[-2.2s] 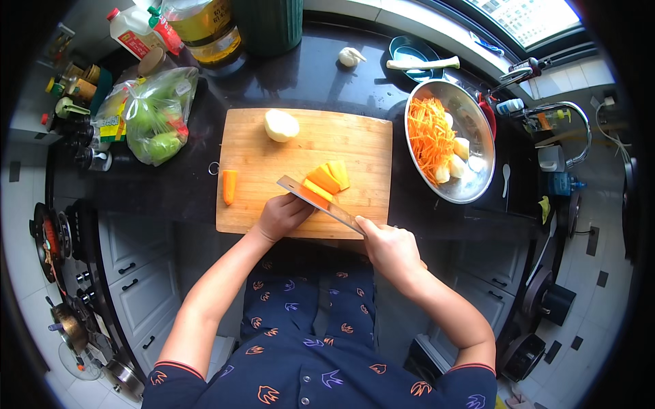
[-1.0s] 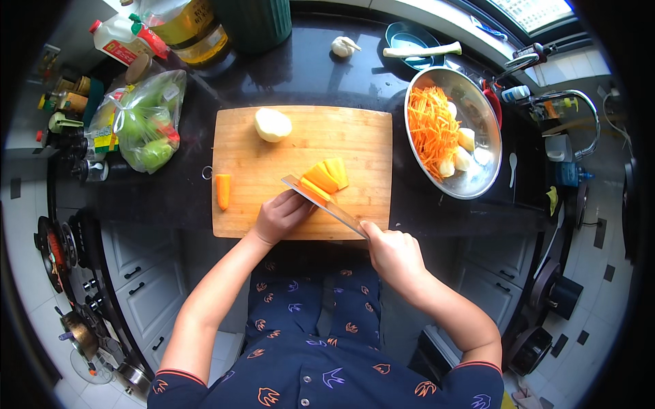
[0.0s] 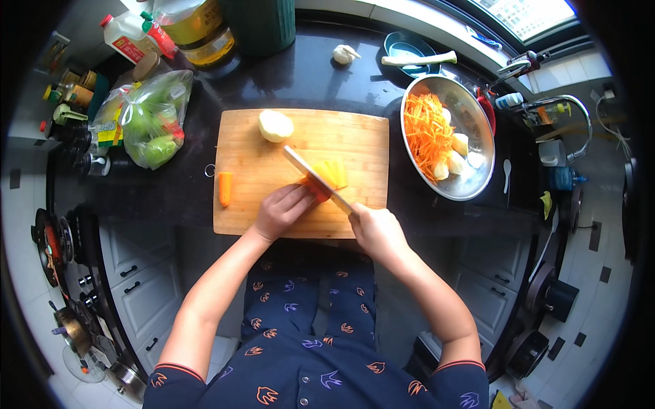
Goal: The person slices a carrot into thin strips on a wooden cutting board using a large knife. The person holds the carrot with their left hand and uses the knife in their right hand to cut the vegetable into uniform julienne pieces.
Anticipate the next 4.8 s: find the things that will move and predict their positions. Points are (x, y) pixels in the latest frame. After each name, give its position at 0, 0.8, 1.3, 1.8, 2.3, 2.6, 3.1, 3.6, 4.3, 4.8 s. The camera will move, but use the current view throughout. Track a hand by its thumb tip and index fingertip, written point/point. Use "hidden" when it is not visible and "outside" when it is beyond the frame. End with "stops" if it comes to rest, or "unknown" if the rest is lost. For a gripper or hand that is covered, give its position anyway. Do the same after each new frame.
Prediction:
steel cleaver: (318, 180) (329, 182) (317, 164) (334, 169) (339, 184) (338, 185) (336, 182) (322, 171) (340, 174) (339, 188)
left hand: (309, 200)/(312, 194) (316, 190)/(311, 184) stops
right hand: (353, 217)/(354, 215) (356, 224)/(361, 226) (339, 206)/(343, 203) (354, 214)/(357, 209) (361, 228)/(365, 224) (360, 230)/(363, 228) (360, 224)/(363, 224) (344, 214)/(350, 211) (361, 220)/(365, 218) (359, 231)/(364, 230)

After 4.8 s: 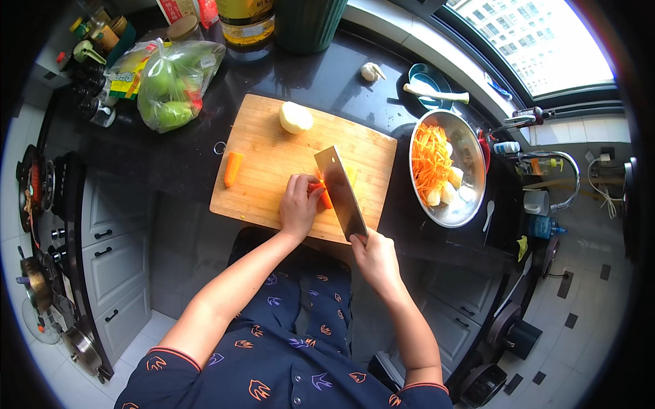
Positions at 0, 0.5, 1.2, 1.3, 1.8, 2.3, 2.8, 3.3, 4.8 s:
steel cleaver: (341, 192) (338, 192) (327, 178) (327, 176) (344, 184) (343, 195) stops
sliced carrot: (323, 191) (324, 191) (334, 185) (336, 185) (327, 188) stops
right hand: (352, 236)/(356, 237) (354, 234)/(358, 236) (343, 219)/(347, 219) (342, 217)/(348, 216) (358, 226)/(361, 227) (358, 236)/(361, 237) stops

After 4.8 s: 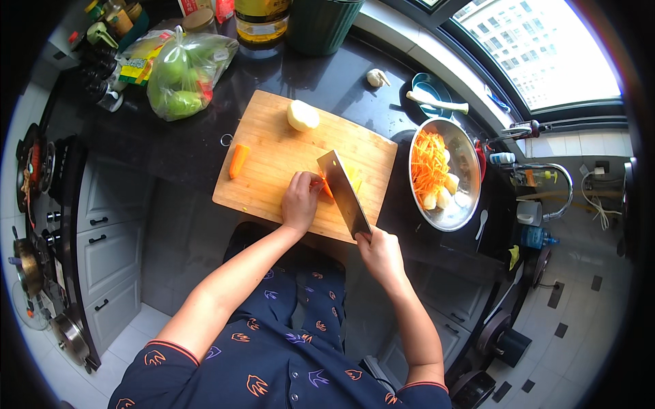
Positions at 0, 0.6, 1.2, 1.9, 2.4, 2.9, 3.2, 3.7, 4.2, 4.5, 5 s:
steel cleaver: (344, 193) (339, 189) (343, 182) (346, 195) (341, 194) (339, 191) (334, 187) (368, 177) (331, 209) (368, 205) (388, 206)
sliced carrot: (327, 186) (326, 187) (326, 184) (328, 184) (348, 183) (347, 183) (346, 183) (338, 185) (343, 184) (343, 184) (341, 175)
left hand: (321, 183)/(316, 181) (318, 183)/(317, 182) (320, 183)/(317, 182) (321, 184)/(317, 182) (318, 183)/(317, 182) (317, 184)/(316, 184) (317, 182)/(318, 182) (319, 178)/(315, 170) (270, 175)/(265, 163) (292, 192)/(295, 184) (351, 194)/(359, 176)
right hand: (358, 234)/(362, 235) (354, 230)/(358, 230) (355, 224)/(359, 224) (361, 237)/(365, 236) (358, 233)/(362, 235) (356, 231)/(359, 232) (350, 226)/(354, 225) (372, 223)/(374, 221) (371, 236)/(372, 228) (379, 241)/(383, 236) (380, 248)/(381, 244)

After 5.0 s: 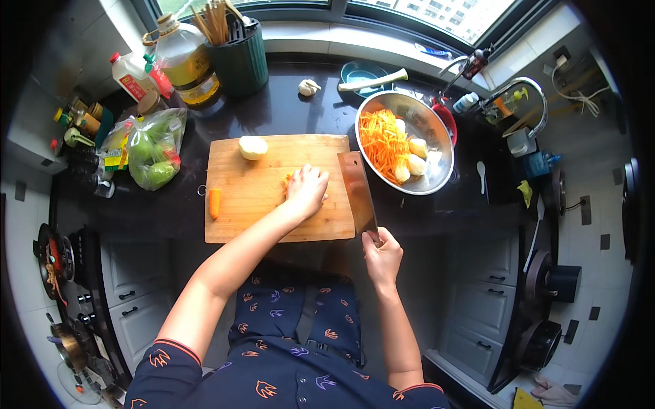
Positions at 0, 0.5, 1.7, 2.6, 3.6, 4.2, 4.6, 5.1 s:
steel cleaver: (357, 193) (361, 197) (349, 208) (345, 211) stops
left hand: (324, 197)/(324, 179) (325, 194)/(324, 180) (305, 210)/(283, 179) (311, 198)/(287, 176) (303, 198)/(298, 172) (296, 200)/(278, 167) (303, 196)/(302, 176) (302, 198)/(293, 173)
right hand: (365, 234)/(366, 231) (366, 236)/(366, 234) (358, 248)/(359, 246) (355, 252)/(356, 248) stops

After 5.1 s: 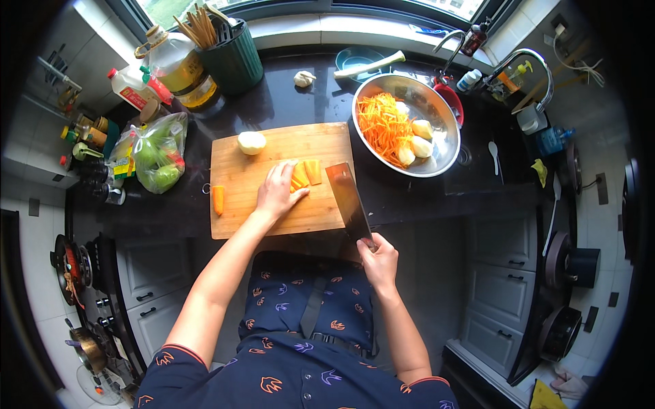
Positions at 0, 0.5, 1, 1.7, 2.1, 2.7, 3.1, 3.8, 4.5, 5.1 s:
steel cleaver: (348, 200) (347, 200) (343, 187) (334, 184) stops
sliced carrot: (303, 175) (304, 175) (305, 174) (303, 175) (304, 174) (301, 177) (301, 178) (295, 180) stops
left hand: (306, 189)/(295, 164) (306, 189)/(303, 160) (305, 187)/(293, 163) (309, 186)/(296, 161) (313, 185)/(298, 158) (304, 191)/(290, 164) (303, 193)/(289, 164) (296, 200)/(288, 181) (294, 199)/(272, 182) (295, 199)/(275, 173)
right hand: (360, 241)/(362, 238) (361, 241)/(362, 237) (359, 224)/(361, 224) (357, 216)/(360, 215) stops

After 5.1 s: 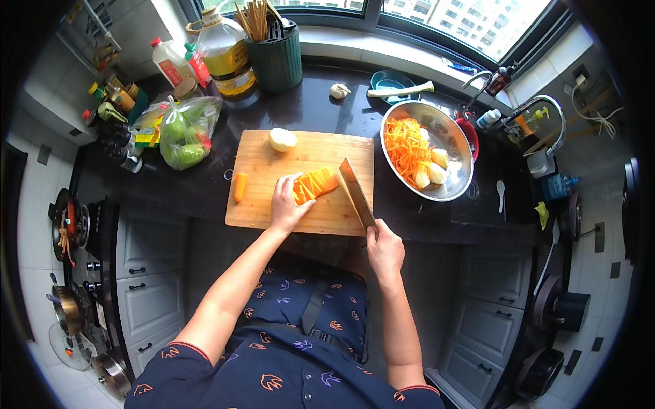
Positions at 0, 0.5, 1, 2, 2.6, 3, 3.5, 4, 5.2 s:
left hand: (313, 201)/(299, 173) (303, 210)/(298, 178) (301, 206)/(297, 180) (295, 201)/(282, 183) (286, 204)/(288, 185) (287, 203)/(280, 185) (312, 201)/(298, 172) (313, 200)/(308, 171) (318, 197)/(310, 169)

